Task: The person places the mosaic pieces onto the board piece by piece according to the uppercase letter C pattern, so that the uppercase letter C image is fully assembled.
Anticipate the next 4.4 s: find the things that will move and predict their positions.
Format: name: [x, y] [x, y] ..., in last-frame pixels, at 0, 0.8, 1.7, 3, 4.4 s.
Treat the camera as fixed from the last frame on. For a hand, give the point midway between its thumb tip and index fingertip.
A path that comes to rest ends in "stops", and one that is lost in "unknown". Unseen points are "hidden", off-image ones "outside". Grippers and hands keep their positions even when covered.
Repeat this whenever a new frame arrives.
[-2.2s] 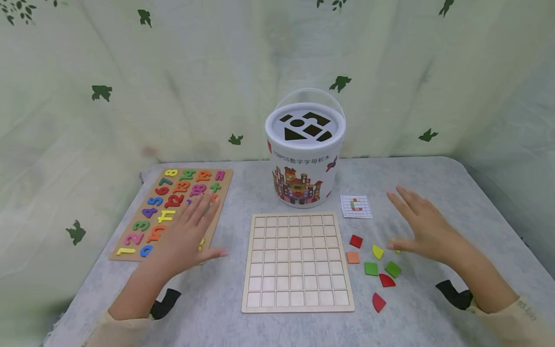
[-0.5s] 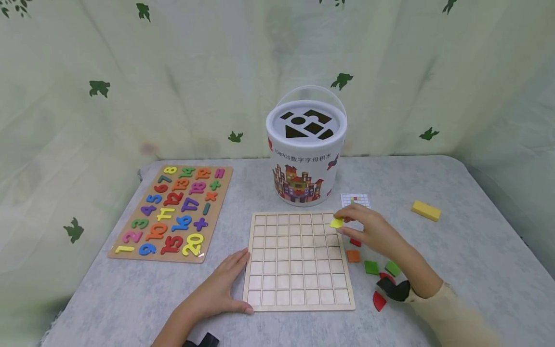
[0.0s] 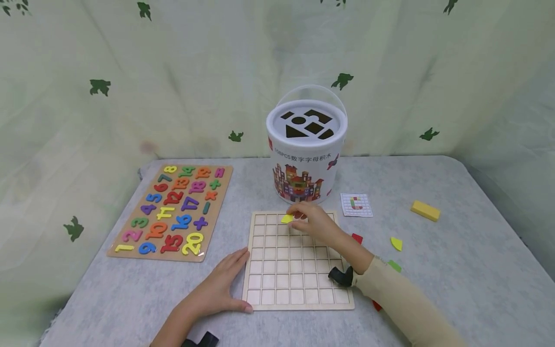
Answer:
yellow quarter-circle tile: [287, 219] [283, 229] stops
red square tile: [357, 238] [357, 238] hidden [354, 235] [296, 227]
right hand: [279, 218] [276, 228] [300, 215] [345, 236] [287, 226]

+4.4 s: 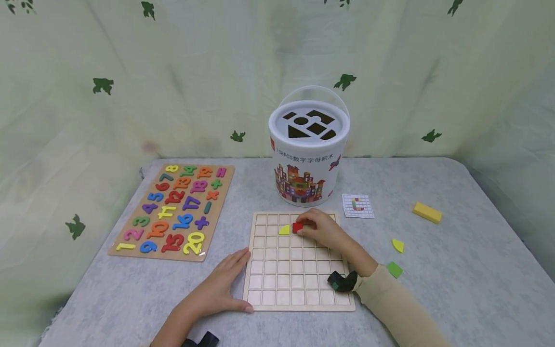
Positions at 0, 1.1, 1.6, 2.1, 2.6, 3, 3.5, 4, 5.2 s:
yellow quarter-circle tile: [398, 246] [398, 246] [398, 246] [397, 247] [395, 249] [393, 250] [391, 243] [348, 218] [307, 229]
right hand: [288, 227] [309, 214] [366, 230] [388, 247] [386, 251] [381, 250] [378, 243] [337, 220] [298, 229]

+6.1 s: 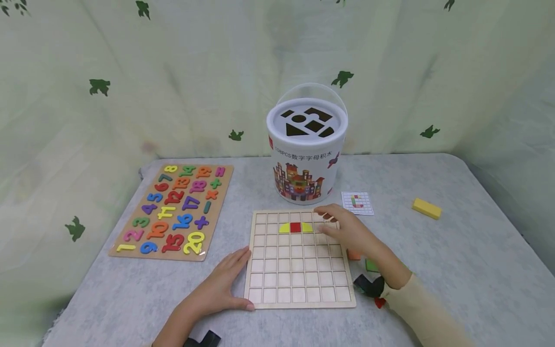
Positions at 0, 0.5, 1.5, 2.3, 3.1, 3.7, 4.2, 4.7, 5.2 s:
green square tile: [394, 266] [394, 266] [390, 257] [310, 224] [290, 237] [284, 238] stops
right hand: [308, 219] [365, 242] [377, 261] [302, 226] [281, 238] [276, 239] [277, 239] [299, 229] [348, 250]

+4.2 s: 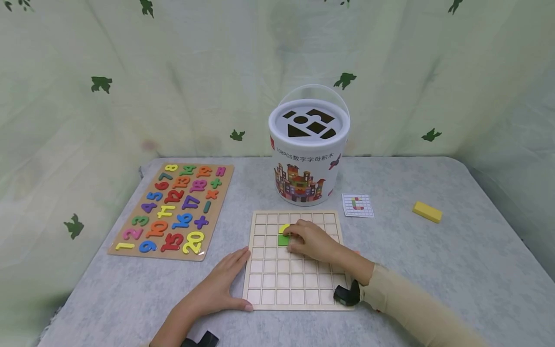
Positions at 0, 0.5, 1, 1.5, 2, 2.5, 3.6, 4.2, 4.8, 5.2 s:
green square tile: [372, 269] [372, 269] [372, 269] [371, 266] [358, 257] [312, 245] [283, 252] stops
right hand: [276, 240] [299, 230] [348, 252] [360, 268] [347, 258] [301, 246] [274, 253] [310, 245] [360, 289] [365, 304]

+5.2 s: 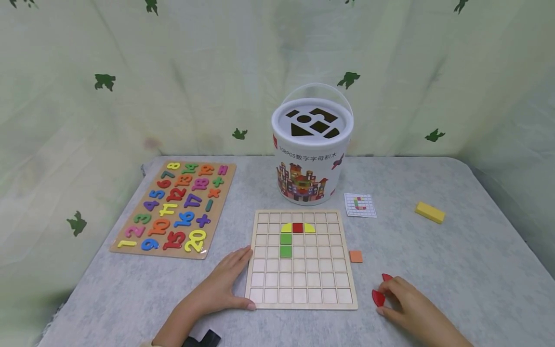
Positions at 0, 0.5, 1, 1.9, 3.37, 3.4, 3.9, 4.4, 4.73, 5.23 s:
red quarter-circle tile: [378, 298] [356, 277] [305, 264] [287, 264] stops
orange square tile: [356, 256] [356, 256] [356, 256] [356, 256] [356, 255] [356, 255] [353, 254] [313, 261] [302, 265] [299, 264]
right hand: [367, 304] [347, 279] [297, 266] [277, 266] [343, 255] [344, 256] [342, 253] [303, 261] [292, 265] [290, 264]

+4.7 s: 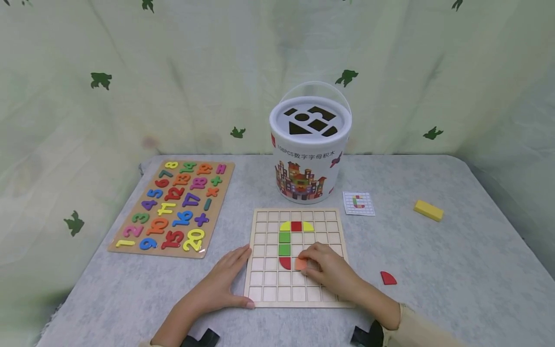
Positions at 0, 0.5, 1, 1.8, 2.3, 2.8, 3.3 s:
red quarter-circle tile: [388, 279] [388, 279] [385, 279] [380, 280] [371, 273] [325, 260] hidden
right hand: [291, 264] [288, 263] [328, 255] [370, 280] [358, 275] [313, 263] unknown

